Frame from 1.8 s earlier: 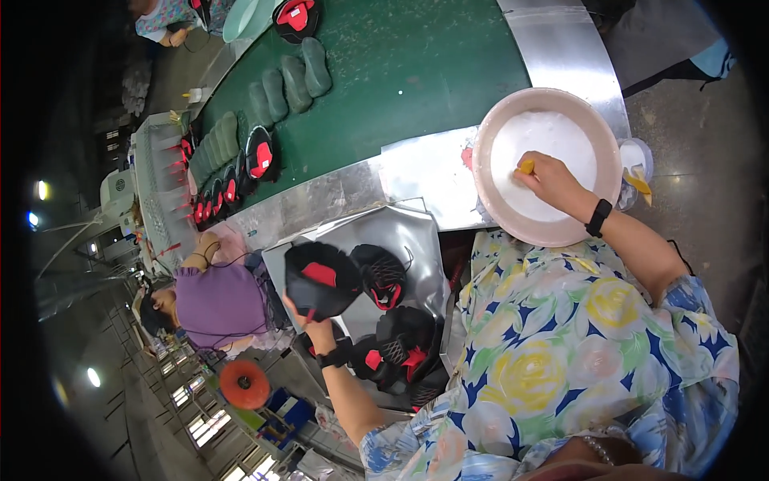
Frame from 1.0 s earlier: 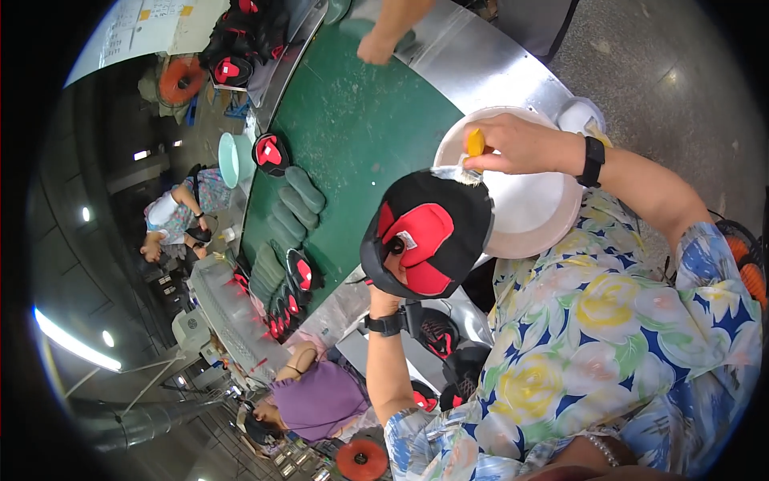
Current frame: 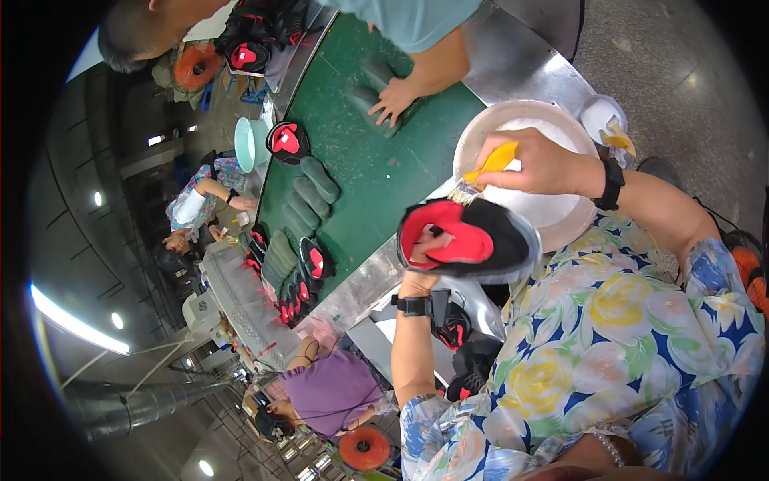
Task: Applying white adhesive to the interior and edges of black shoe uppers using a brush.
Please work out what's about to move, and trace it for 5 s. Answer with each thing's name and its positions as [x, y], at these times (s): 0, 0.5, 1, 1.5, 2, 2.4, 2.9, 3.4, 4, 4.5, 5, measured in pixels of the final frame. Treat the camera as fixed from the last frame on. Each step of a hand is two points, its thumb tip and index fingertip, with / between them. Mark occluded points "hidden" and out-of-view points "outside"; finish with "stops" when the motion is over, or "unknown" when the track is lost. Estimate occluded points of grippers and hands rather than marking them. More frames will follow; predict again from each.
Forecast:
yellow-handled glue brush: [485, 171] [456, 194] [447, 175] [494, 154] [519, 134] [556, 146] [541, 197] [516, 165] [518, 160] [520, 151] [480, 201]
black shoe upper with red lining: [467, 239] [486, 251] [458, 237] [351, 266] [329, 257] stops
black shoe upper with red lining: [451, 325] [451, 325] [451, 325] [451, 325] [451, 325] [450, 320] [419, 301] [473, 244] [445, 206] [471, 218] [517, 254]
left hand: [447, 241]/[437, 217] [476, 245]/[473, 217] [440, 238]/[427, 213] [360, 277]/[359, 271] [374, 263]/[369, 261] [474, 333]/[455, 316] [400, 312]/[393, 302] [445, 228]/[440, 212] [420, 227]/[394, 219] [447, 222]/[440, 208] [502, 232]/[497, 208]
right hand: [482, 188]/[484, 174] [458, 211]/[461, 193] [450, 186]/[457, 169] [490, 146]/[495, 142] [515, 125]/[522, 123] [548, 139]/[555, 138] [540, 200]/[538, 192] [518, 179]/[521, 164] [507, 154]/[516, 157] [514, 165]/[522, 157] [481, 219]/[482, 199]

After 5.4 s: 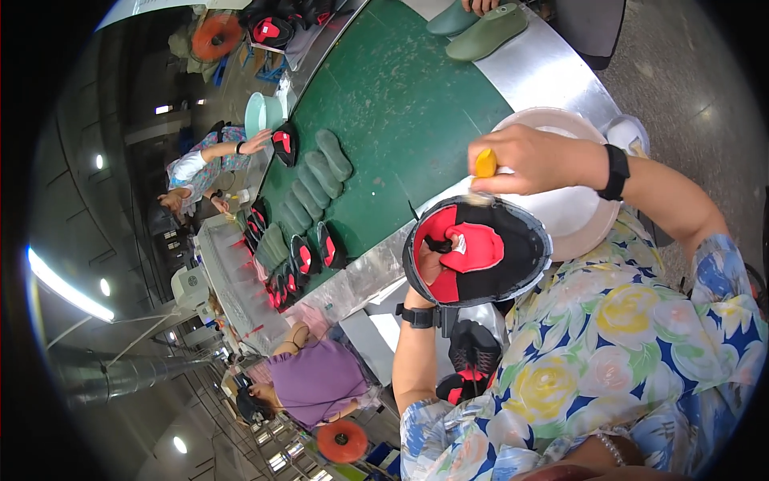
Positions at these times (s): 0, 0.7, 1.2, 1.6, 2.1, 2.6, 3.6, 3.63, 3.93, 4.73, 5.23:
yellow-handled glue brush: [484, 168] [523, 168] [564, 169] [573, 173] [568, 176] [569, 174] [577, 128] [577, 128] [567, 152] [564, 201] [538, 173]
black shoe upper with red lining: [478, 250] [363, 234] [347, 230] stops
black shoe upper with red lining: [473, 349] [473, 349] [473, 349] [478, 347] [449, 288] [459, 273] [497, 217] [497, 217] [494, 207] [531, 256] [540, 239]
left hand: [455, 238]/[452, 222] [358, 255]/[360, 247] [379, 247]/[383, 240] [489, 360]/[460, 347] [476, 301]/[452, 293] unknown
right hand: [484, 193]/[490, 178] [526, 168]/[530, 159] [561, 159]/[566, 159] [565, 154]/[570, 161] [563, 181]/[571, 177] [571, 184]/[571, 173] [569, 142]/[580, 130] [569, 143]/[581, 133] [560, 152]/[564, 153] [568, 226]/[565, 205] [539, 190]/[540, 171]

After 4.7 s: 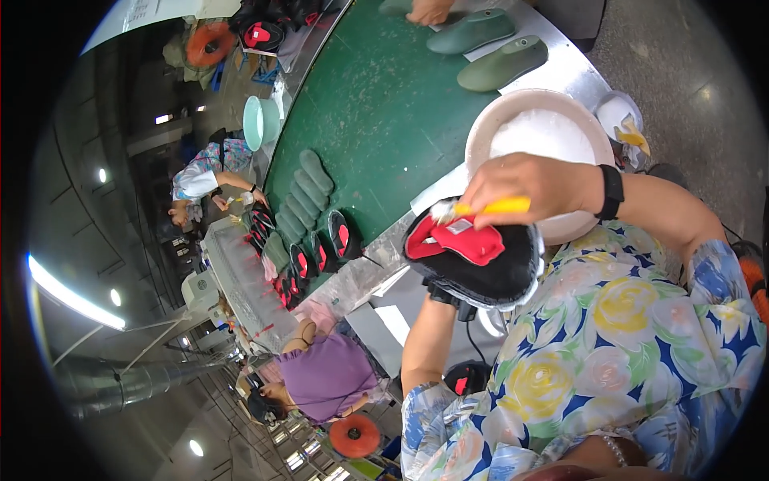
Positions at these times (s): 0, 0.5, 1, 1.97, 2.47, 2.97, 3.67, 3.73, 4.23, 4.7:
yellow-handled glue brush: [481, 208] [472, 182] [502, 148] [501, 166] [528, 152] [559, 138] [596, 124] [586, 118] [578, 146] [567, 154]
black shoe upper with red lining: [472, 254] [486, 238] [482, 237] [437, 218] [382, 225] [365, 201] [355, 213] stops
black shoe upper with red lining: hidden hidden hidden hidden hidden hidden hidden [477, 326] [471, 268] [453, 230]
left hand: [458, 217]/[466, 202] [467, 219]/[473, 205] [434, 238]/[442, 224] [422, 240]/[430, 227] [383, 250]/[381, 236] [388, 216]/[385, 218] [350, 260]/[344, 254] [367, 259]/[363, 249] [462, 290]/[445, 265] [468, 242]/[461, 214]
right hand: [486, 229]/[482, 212] [473, 197]/[474, 181] [498, 166]/[503, 154] [493, 175]/[505, 169] [521, 152]/[531, 150] [549, 131]/[559, 131] [582, 112]/[588, 114] [580, 108]/[586, 111] [574, 143]/[579, 143] [564, 159]/[573, 156]

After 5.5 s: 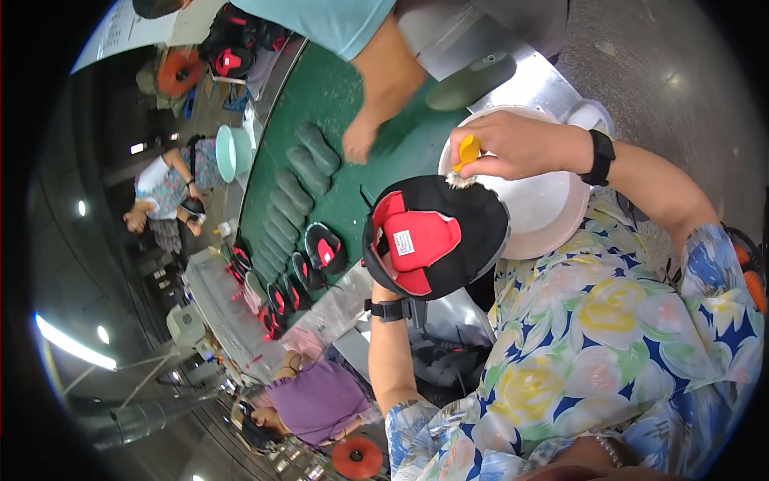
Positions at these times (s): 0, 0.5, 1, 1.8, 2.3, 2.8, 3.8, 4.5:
yellow-handled glue brush: [465, 160] [497, 143] [488, 174] [456, 169] [458, 164] [523, 148] [555, 141] [550, 108]
black shoe upper with red lining: [435, 237] [426, 202] [410, 204] [487, 237] [467, 239] [351, 250] [340, 215] [327, 232]
left hand: [364, 244]/[367, 222] [411, 225]/[393, 200] [408, 220]/[383, 202] [476, 223]/[464, 192] [436, 250]/[434, 227] [358, 266]/[357, 253] [353, 221]/[351, 215] [455, 348]/[427, 335]
right hand: [467, 173]/[475, 160] [488, 145]/[500, 145] [480, 182]/[486, 177] [460, 190]/[458, 170] [463, 185]/[463, 164] [520, 148]/[522, 140] [550, 139]/[555, 134] [545, 103]/[545, 99]

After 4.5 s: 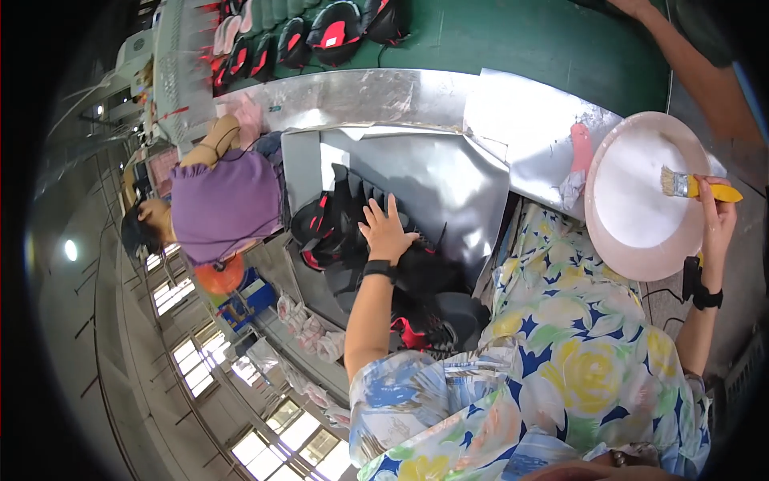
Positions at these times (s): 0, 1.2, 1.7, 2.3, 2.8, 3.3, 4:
yellow-handled glue brush: [699, 188] [629, 188] [665, 183] [706, 189] [679, 202] [692, 252] [703, 224]
black shoe upper with red lining: hidden [426, 186] [512, 173] [602, 142] [717, 214] [671, 307] [687, 296]
stack of black shoe uppers: [367, 216] [482, 170] stops
left hand: [406, 232]/[389, 199] [386, 181]/[388, 152] [423, 141]/[425, 114] [525, 129]/[518, 81] [625, 143]/[624, 88] [616, 182]/[631, 164] [641, 198]/[653, 170]
right hand: [703, 183]/[702, 178] [620, 198]/[626, 190] [660, 193]/[663, 182] [705, 189]/[704, 188] [681, 200]/[669, 200] [676, 273]/[687, 256] [697, 238]/[704, 217]

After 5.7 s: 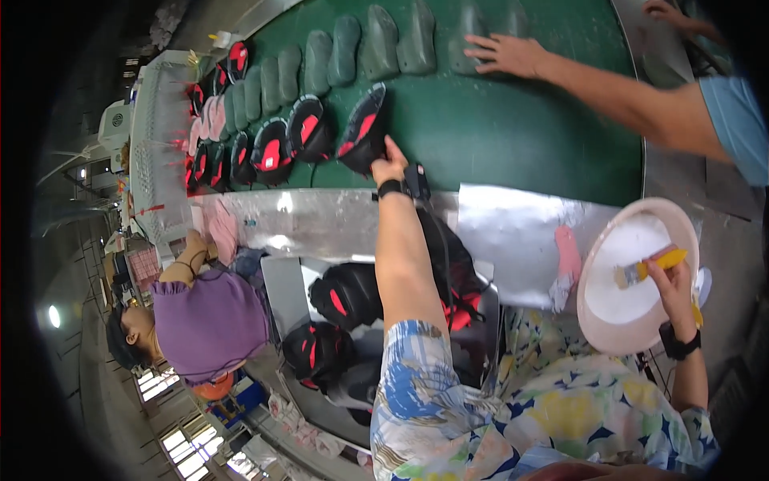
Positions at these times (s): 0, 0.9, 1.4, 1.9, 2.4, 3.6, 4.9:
yellow-handled glue brush: [649, 267] [632, 268] [686, 280] [698, 281] [698, 298] [706, 266] [682, 283]
black shoe upper with red lining: [364, 129] [381, 121] stops
black shoe upper with red lining: [345, 296] [332, 243] [506, 252] [577, 224] [547, 196] [609, 289] [445, 112]
left hand: [416, 133]/[414, 129] [353, 286]/[318, 245] [532, 272]/[537, 247] [627, 267]/[618, 232] [553, 243]/[566, 218] [626, 269]/[625, 253] [466, 155]/[469, 149]
right hand: [657, 274]/[660, 269] [625, 273]/[630, 270] [680, 292]/[683, 281] [702, 282]/[694, 280] [702, 301]/[690, 295] [703, 277]/[706, 265] [683, 280]/[684, 277]

